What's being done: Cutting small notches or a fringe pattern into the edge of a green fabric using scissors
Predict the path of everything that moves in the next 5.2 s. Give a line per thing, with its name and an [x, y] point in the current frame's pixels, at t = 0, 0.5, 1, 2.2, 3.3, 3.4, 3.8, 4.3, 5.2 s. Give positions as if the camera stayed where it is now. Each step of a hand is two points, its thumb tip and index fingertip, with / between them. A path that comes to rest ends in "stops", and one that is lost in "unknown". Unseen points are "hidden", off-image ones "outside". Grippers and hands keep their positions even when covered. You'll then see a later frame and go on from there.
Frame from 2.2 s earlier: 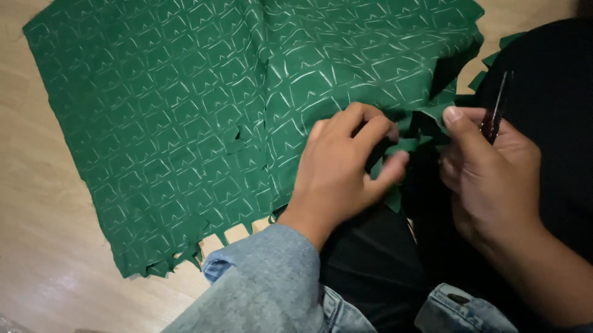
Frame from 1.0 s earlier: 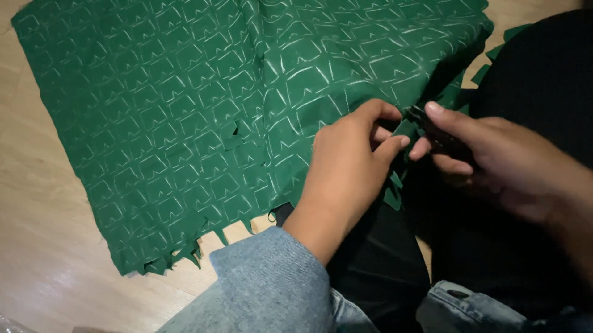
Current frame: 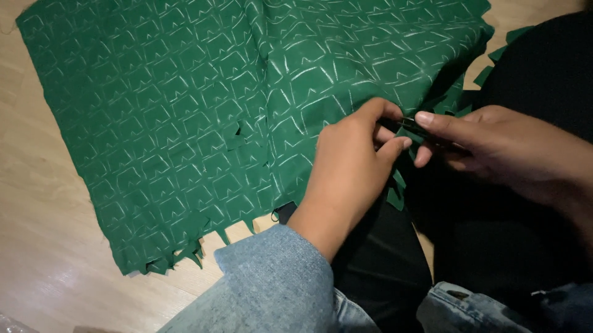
green patterned fabric: [241, 104] [236, 104] [237, 101] [251, 96] [252, 97] [248, 98] [244, 98] [250, 97] [252, 98]
small black thread scissors: [426, 132] [447, 121] [461, 92] [464, 118] [505, 112] [494, 115] [492, 118] [480, 142] [447, 182]
left hand: [404, 141]/[401, 120] [404, 149]/[399, 107] [402, 131]/[396, 102] [406, 177]/[420, 122] [404, 156]/[409, 143] [402, 157]/[409, 144] [391, 162]/[402, 152] [399, 159]/[406, 155] [400, 158]/[398, 157]
right hand: [422, 116]/[415, 169] [443, 96]/[431, 146] [425, 119]/[423, 115] [426, 142]/[433, 130] [464, 114]/[464, 96] [459, 115]/[445, 116] [446, 134]/[448, 127] [501, 116]/[445, 152] [436, 156]/[451, 214]

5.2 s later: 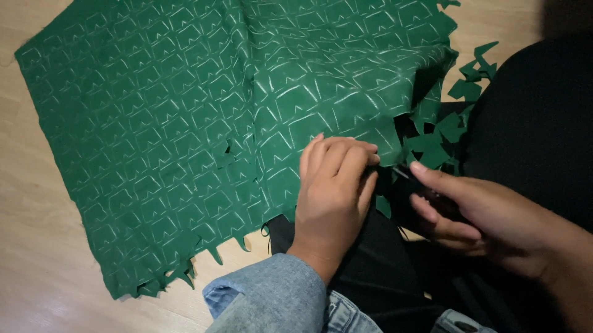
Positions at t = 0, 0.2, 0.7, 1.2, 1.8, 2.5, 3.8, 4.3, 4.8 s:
small black thread scissors: [424, 190] [428, 184] [427, 178] [425, 178] [420, 176] [417, 174] [412, 171] stops
left hand: [375, 168]/[372, 167] [376, 170]/[374, 168] [374, 173]/[374, 171] [382, 162]/[389, 161] [387, 163]/[391, 161] [389, 164]/[390, 166] [390, 167]/[391, 167] stops
right hand: [413, 165]/[431, 220] [416, 160]/[431, 211] [413, 151]/[433, 204] [417, 154]/[432, 207] [407, 153]/[425, 204] [405, 149]/[419, 200] [400, 146]/[414, 197] [400, 148]/[418, 199] [396, 146]/[410, 195]

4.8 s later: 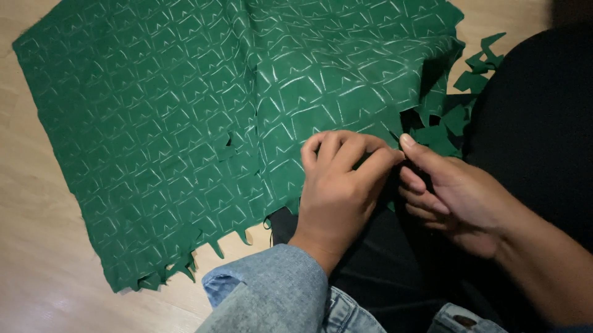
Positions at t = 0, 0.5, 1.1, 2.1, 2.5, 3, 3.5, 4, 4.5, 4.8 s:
small black thread scissors: [413, 163] [411, 160] [407, 159] [407, 158] [406, 158] [406, 158] [446, 125] [429, 124] [430, 119] [426, 101]
left hand: [393, 159]/[397, 160] [395, 162]/[395, 163] [395, 167]/[394, 167] [392, 168]/[396, 166] [394, 168]/[397, 168] [393, 167]/[394, 166] [387, 168]/[394, 160] [380, 164]/[393, 158] [368, 165]/[390, 151] [376, 158]/[386, 149]
right hand: [402, 136]/[416, 187] [398, 132]/[408, 182] [394, 130]/[406, 178] [391, 129]/[411, 180] [391, 129]/[409, 180] [389, 128]/[411, 180] [455, 89]/[408, 135] [397, 131]/[396, 136] [399, 127]/[402, 132] [408, 102]/[414, 143]

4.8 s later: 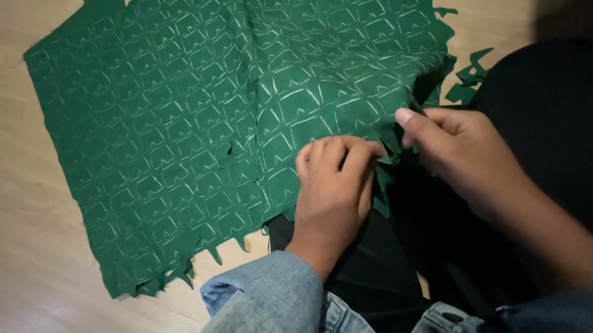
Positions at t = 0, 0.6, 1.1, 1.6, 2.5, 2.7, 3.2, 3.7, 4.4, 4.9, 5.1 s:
green patterned fabric: [233, 119] [231, 130] [224, 130] [227, 127] [228, 125] [230, 123] stops
small black thread scissors: [417, 111] [403, 160] [419, 152] [404, 144] [397, 143] [391, 144] [395, 143] [393, 145] [388, 149] stops
left hand: [370, 164]/[380, 155] [378, 178]/[381, 167] [359, 182]/[377, 165] [375, 176]/[379, 171] [376, 166]/[374, 167] [362, 178]/[376, 165] [366, 178]/[373, 169] [358, 183]/[376, 167] [347, 189]/[376, 167] stops
right hand: [401, 112]/[406, 150] [385, 137]/[393, 190] [401, 137]/[411, 195] [381, 133]/[395, 170] [373, 139]/[424, 151] [369, 139]/[422, 146] [375, 139]/[388, 171] [373, 141]/[389, 172] [369, 145]/[419, 139] [373, 144]/[395, 170] [371, 146]/[421, 136]

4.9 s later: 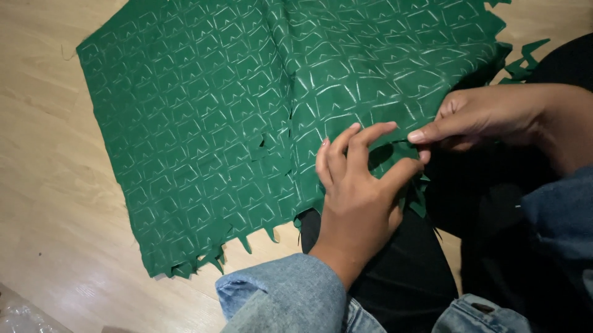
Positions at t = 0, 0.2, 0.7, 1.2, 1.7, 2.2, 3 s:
small black thread scissors: [428, 143] [427, 145] [423, 146] [420, 146] [420, 147] [415, 148] [412, 143]
left hand: [388, 188]/[422, 162] [386, 184]/[420, 166] [384, 188]/[416, 169] [383, 188]/[416, 171] [385, 189]/[417, 170] [386, 191]/[415, 170] [380, 195]/[415, 174]
right hand: [411, 140]/[433, 168] [409, 143]/[465, 134] [404, 143]/[462, 132] [401, 145]/[458, 138] [401, 146]/[458, 135] [395, 148]/[446, 141] [401, 148]/[460, 137]

